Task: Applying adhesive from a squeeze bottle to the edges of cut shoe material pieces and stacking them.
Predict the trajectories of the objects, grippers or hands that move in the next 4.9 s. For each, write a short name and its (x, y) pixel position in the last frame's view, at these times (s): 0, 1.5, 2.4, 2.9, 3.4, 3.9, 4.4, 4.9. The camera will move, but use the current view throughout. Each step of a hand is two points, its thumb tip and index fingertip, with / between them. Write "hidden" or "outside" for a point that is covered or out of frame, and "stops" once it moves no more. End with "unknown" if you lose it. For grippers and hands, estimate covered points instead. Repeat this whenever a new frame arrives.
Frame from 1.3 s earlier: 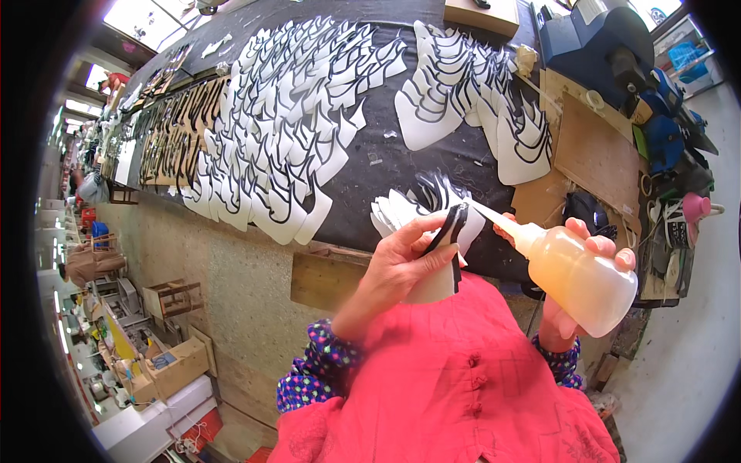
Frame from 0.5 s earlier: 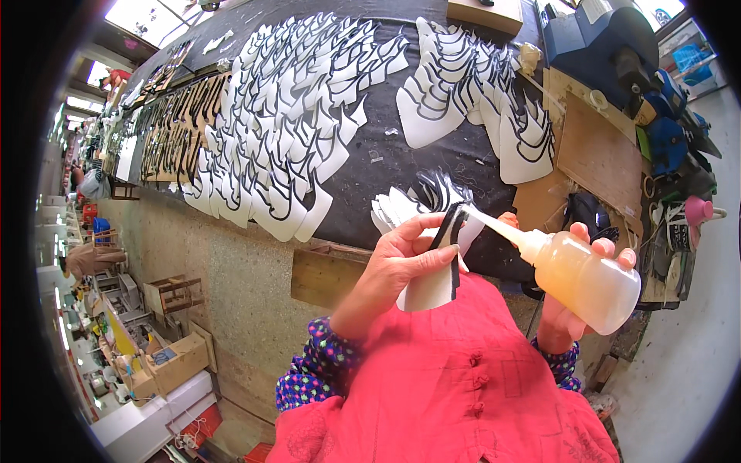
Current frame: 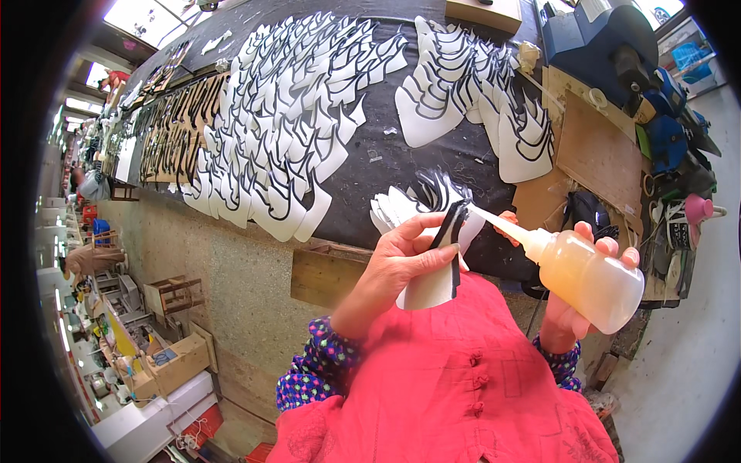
squeeze bottle of glue: (585, 277) (554, 315) (571, 317) (540, 310) (594, 269) (636, 296) (636, 280) (637, 265)
white shoe piece with black trim: (432, 280) (447, 273) (449, 273) (451, 274) (374, 187) (500, 160) (510, 176) (524, 170)
left hand: (448, 247)/(453, 220) (461, 237)/(464, 209) (463, 238)/(465, 213) (465, 240)/(467, 215) (380, 156)/(377, 145) (531, 163)/(526, 160) (542, 177)/(540, 163) (489, 215)/(479, 191)
right hand: (576, 352)/(624, 259) (512, 370)/(602, 323) (523, 365)/(615, 331) (502, 358)/(574, 325) (566, 302)/(613, 263) (639, 320)/(651, 291) (643, 303)/(650, 273) (645, 295)/(652, 252)

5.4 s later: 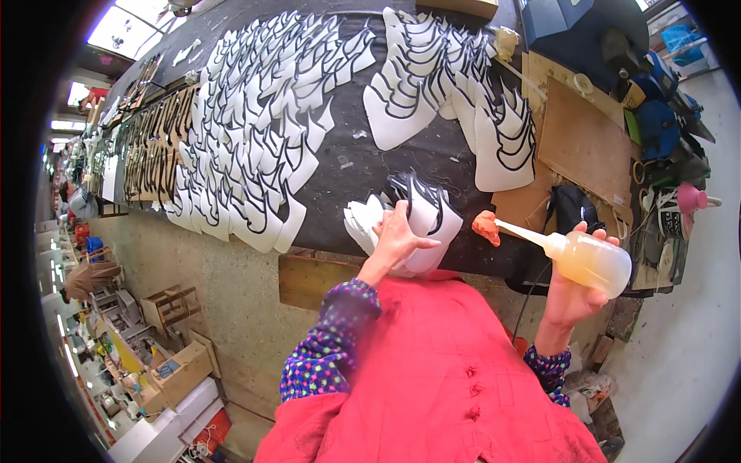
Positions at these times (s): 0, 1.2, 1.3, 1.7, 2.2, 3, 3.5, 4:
squeeze bottle of glue: (592, 262) (564, 262) (563, 263) (565, 271) (564, 265) (562, 256) (558, 245) (573, 270)
white shoe piece with black trim: (424, 231) (400, 321) (399, 323) (388, 331) (388, 325) (398, 313) stops
left hand: (430, 243)/(407, 205) (412, 338)/(421, 238) (412, 340)/(420, 237) (399, 350)/(421, 238) (393, 346)/(415, 240) (407, 332)/(420, 238) (404, 329)/(417, 238) (403, 326)/(412, 237)
right hand: (603, 302)/(614, 237) (584, 313)/(593, 228) (583, 316)/(592, 228) (574, 326)/(599, 241) unknown

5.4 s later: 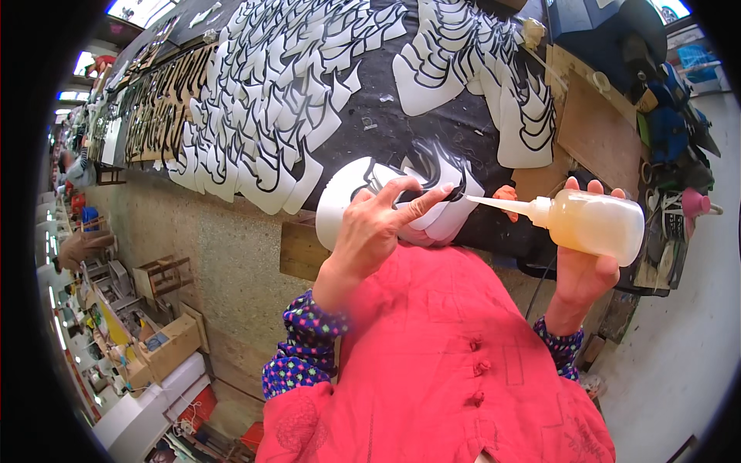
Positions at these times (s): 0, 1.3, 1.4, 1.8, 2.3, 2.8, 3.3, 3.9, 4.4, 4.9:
squeeze bottle of glue: (594, 225) (558, 196) (555, 197) (549, 197) (573, 204) (592, 257) (594, 272) (591, 265) (586, 271) (585, 265)
white shoe piece with black trim: (353, 197) (419, 253) (418, 253) (404, 253) (408, 244) (419, 257) (425, 259) (431, 255) stops
left hand: (403, 214)/(443, 191) (426, 258)/(450, 216) (422, 259)/(449, 216) (417, 247)/(451, 224) (407, 256)/(436, 194) (418, 278)/(447, 196) (423, 279)/(451, 195) (430, 273)/(456, 193) stops
right hand: (619, 265)/(618, 185) (598, 199)/(557, 172) (593, 195)/(552, 172) (583, 192)/(544, 176) (612, 219)/(572, 174) (594, 337)/(630, 217) (573, 343)/(631, 248) (563, 332)/(631, 251) (560, 333)/(625, 254) (555, 333)/(626, 250)

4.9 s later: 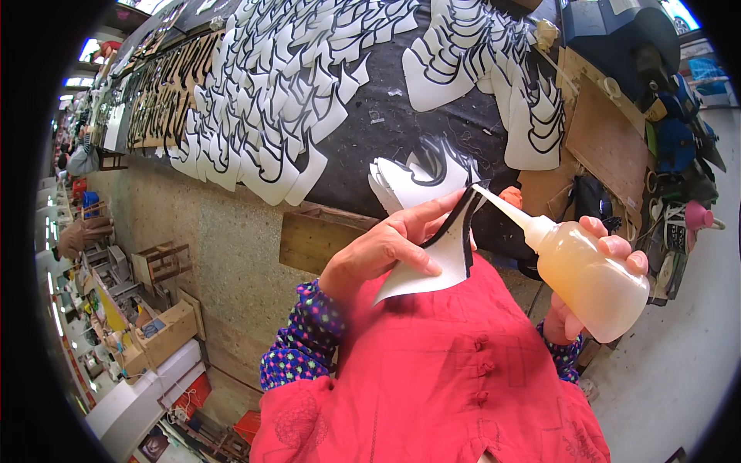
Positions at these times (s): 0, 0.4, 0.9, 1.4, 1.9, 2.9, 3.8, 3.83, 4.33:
right hand: (556, 343)/(632, 266) (562, 342)/(638, 257) (558, 340)/(637, 262) (562, 334)/(635, 252) (559, 346)/(633, 264) (564, 348)/(635, 257) (567, 351)/(628, 253) (565, 353)/(627, 256) (558, 347)/(622, 252)

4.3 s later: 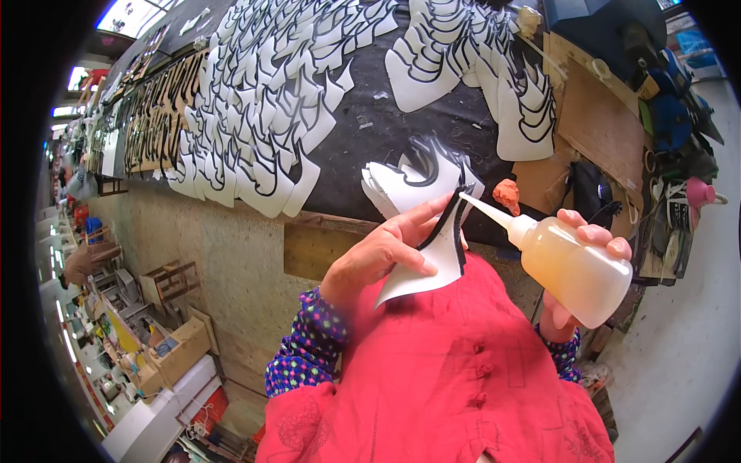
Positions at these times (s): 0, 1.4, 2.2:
squeeze bottle of glue: (573, 267) (639, 249) (633, 239)
white shoe piece with black trim: (435, 255) (514, 141) (530, 145)
left hand: (431, 275)/(457, 199) (532, 161)/(539, 138) (502, 160)/(502, 146)
right hand: (555, 345)/(616, 243) (648, 267)/(651, 241) (646, 261)/(646, 225)

